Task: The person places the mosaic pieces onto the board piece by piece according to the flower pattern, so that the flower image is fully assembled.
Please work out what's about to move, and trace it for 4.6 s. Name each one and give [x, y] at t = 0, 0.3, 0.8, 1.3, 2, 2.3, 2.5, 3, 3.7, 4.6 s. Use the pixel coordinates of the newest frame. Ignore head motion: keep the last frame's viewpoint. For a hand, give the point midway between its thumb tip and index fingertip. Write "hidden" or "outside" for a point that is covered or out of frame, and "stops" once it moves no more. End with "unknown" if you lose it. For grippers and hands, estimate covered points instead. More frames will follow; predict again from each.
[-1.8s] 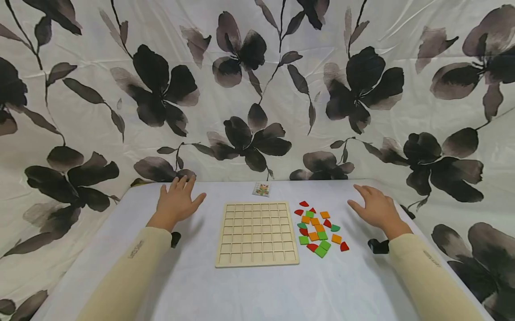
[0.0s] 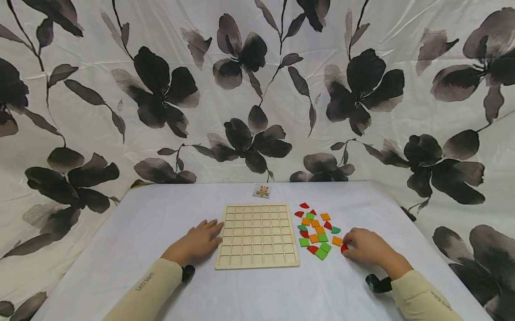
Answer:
red quarter-circle tile: [344, 248] [347, 248] [329, 235] [296, 218] [273, 212] [269, 208] [267, 209] [266, 215] stops
right hand: [335, 250] [336, 251] [319, 239] [287, 219] [265, 208] [261, 206] [260, 207] [256, 212] [270, 207] [296, 207]

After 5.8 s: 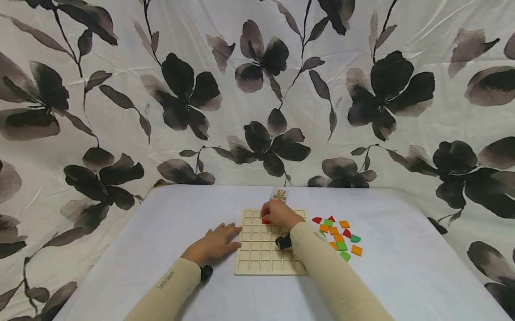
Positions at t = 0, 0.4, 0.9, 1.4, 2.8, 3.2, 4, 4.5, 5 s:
red triangle tile: [332, 218] [332, 218] [332, 218] [332, 218] [281, 221] stops
right hand: [255, 216] [256, 217] [295, 209] [322, 215] [272, 221] [268, 224] [271, 221] [303, 217] [316, 229]

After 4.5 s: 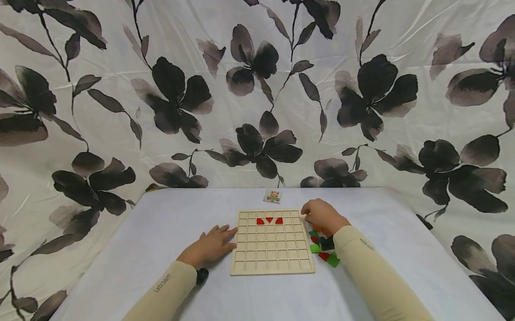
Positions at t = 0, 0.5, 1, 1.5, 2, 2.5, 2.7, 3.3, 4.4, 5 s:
orange square tile: [317, 227] [316, 227] [308, 220] [282, 222] [272, 227] stops
right hand: [295, 216] [307, 227] [298, 221] [273, 220] [262, 226] [261, 228] [262, 227] [291, 221] [316, 231] [309, 227]

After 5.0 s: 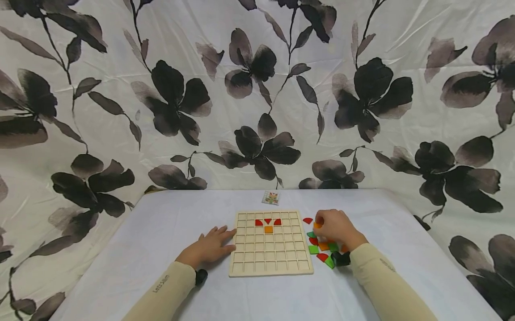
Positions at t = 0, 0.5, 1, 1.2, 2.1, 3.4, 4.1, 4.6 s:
orange square tile: [318, 226] [286, 227] [278, 229] stops
orange square tile: [335, 224] [335, 224] [335, 224] [335, 224] hidden [330, 223] [298, 220] [272, 225]
right hand: [307, 228] [275, 226] [269, 230] [268, 229] [301, 219] [319, 223] [288, 219] [264, 224]

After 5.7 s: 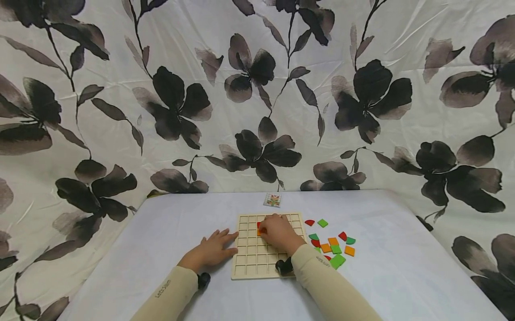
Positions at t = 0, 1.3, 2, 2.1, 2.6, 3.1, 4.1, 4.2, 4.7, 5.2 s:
orange square tile: [333, 242] [333, 242] [328, 237] [324, 233] [290, 233] [270, 240] stops
right hand: [252, 233] [318, 235] [319, 239] [316, 237] [280, 233] [262, 241] [283, 231] [288, 230] [305, 233] [304, 234]

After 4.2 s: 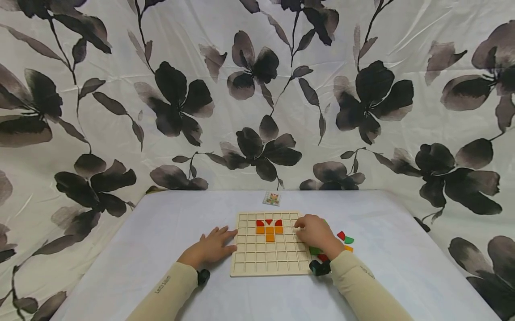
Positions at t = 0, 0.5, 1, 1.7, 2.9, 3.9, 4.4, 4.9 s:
teal quarter-circle tile: hidden [312, 236] [309, 235] [283, 237] stops
teal quarter-circle tile: [348, 240] [348, 240] [348, 240] [348, 240] [348, 240] [348, 237] [348, 238] [309, 230]
right hand: [288, 229] [305, 232] [303, 233] [274, 232] [282, 232] [336, 236] [340, 240] [300, 227]

